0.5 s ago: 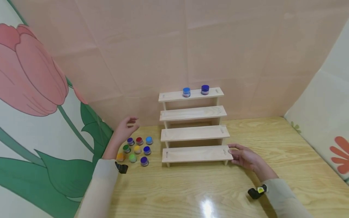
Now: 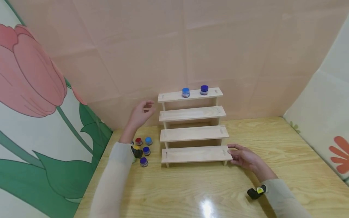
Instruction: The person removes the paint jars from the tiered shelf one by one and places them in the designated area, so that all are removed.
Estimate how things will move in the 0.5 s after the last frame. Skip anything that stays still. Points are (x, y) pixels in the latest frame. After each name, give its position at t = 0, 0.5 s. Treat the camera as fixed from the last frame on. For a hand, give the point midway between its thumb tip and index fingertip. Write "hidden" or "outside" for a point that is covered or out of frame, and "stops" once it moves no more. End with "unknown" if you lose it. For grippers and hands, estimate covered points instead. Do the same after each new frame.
left hand: (161, 106) (176, 96)

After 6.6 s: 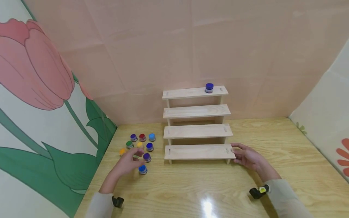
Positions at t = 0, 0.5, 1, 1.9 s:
left hand: (152, 157) (168, 130) (183, 110) (205, 91)

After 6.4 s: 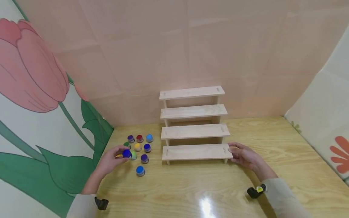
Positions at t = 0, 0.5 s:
dark blue paint jar: (127, 154) (126, 163)
left hand: (135, 154) (134, 161)

